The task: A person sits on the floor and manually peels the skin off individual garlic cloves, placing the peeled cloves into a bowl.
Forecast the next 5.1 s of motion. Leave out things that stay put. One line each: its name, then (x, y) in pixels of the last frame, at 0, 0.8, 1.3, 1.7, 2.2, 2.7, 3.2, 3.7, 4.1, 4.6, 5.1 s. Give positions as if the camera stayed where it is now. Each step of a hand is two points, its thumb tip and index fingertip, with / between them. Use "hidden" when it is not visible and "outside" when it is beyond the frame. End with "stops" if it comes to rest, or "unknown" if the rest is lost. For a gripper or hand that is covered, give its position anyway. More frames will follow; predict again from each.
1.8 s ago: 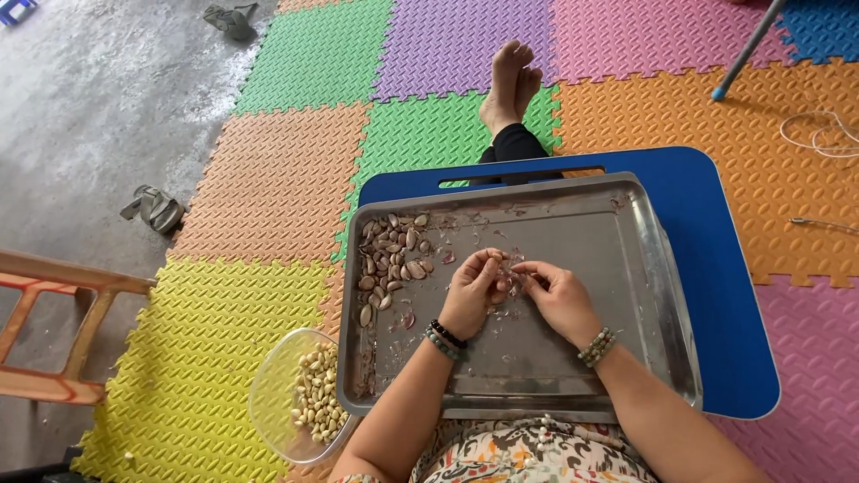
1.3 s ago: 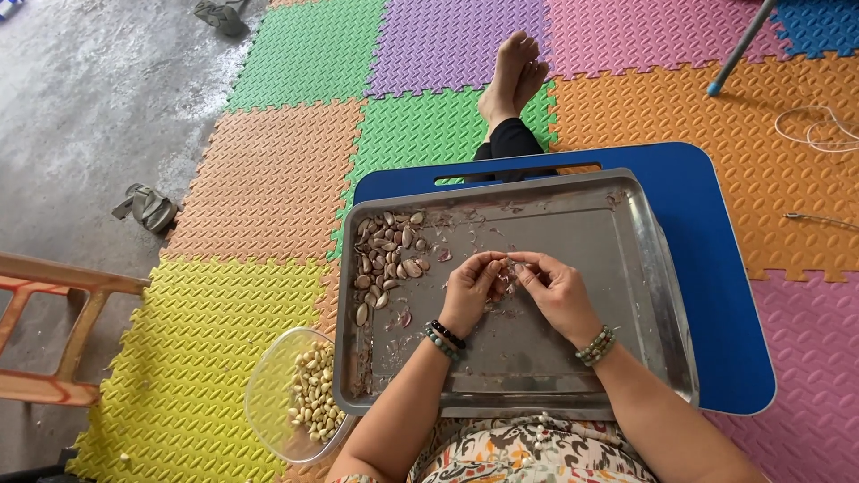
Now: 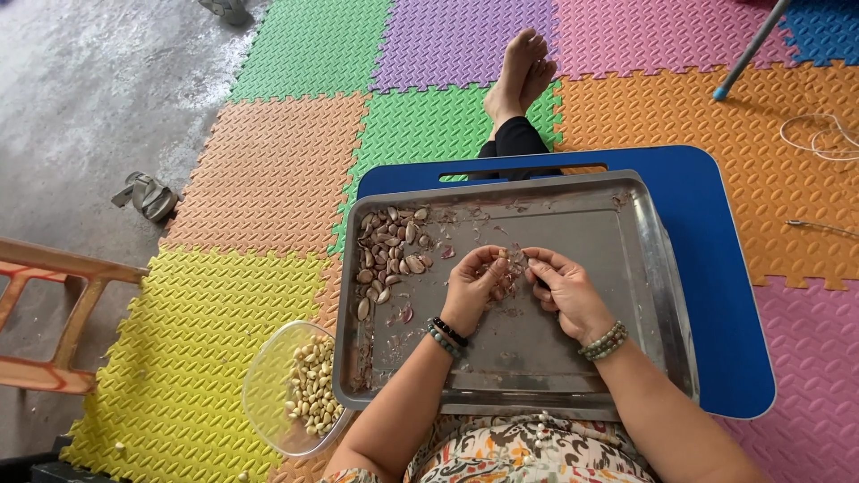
left hand: (500, 260)/(502, 254) (512, 269)/(506, 259) (503, 262)/(503, 256) (507, 267)/(507, 262) (508, 271)/(507, 263) stops
right hand: (533, 259)/(527, 252) (526, 267)/(520, 262) stops

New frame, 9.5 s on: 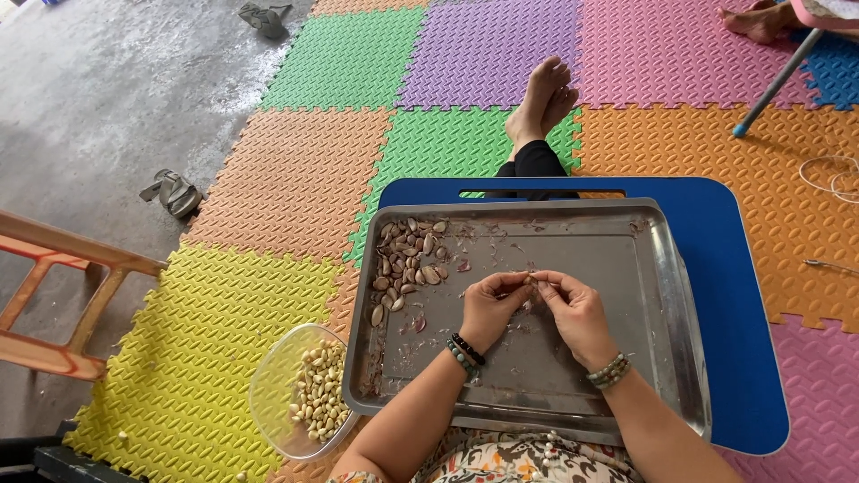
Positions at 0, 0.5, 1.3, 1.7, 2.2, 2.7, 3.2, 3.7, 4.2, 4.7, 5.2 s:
left hand: (535, 289)/(526, 276) (525, 285)/(525, 272) (530, 285)/(525, 273) (528, 284)/(525, 273) (526, 282)/(522, 271) (530, 284)/(524, 274) (527, 282)/(526, 271) (527, 287)/(525, 278) (518, 277)/(521, 268) (517, 272)/(519, 266) (526, 281)/(524, 268)

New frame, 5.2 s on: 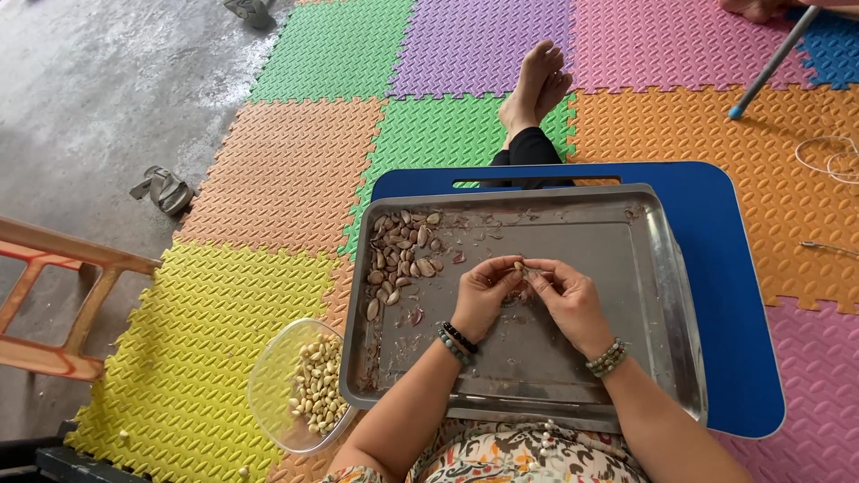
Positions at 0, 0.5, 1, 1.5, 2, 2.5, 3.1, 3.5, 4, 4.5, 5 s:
left hand: (522, 274)/(519, 260) (522, 275)/(519, 261) (516, 269)/(515, 257) (506, 263)/(504, 253) (512, 270)/(510, 259) (519, 278)/(518, 264) (519, 284)/(521, 270) (527, 282)/(522, 268) (523, 275)/(521, 262) (525, 276)/(522, 264) (519, 269)/(521, 258)

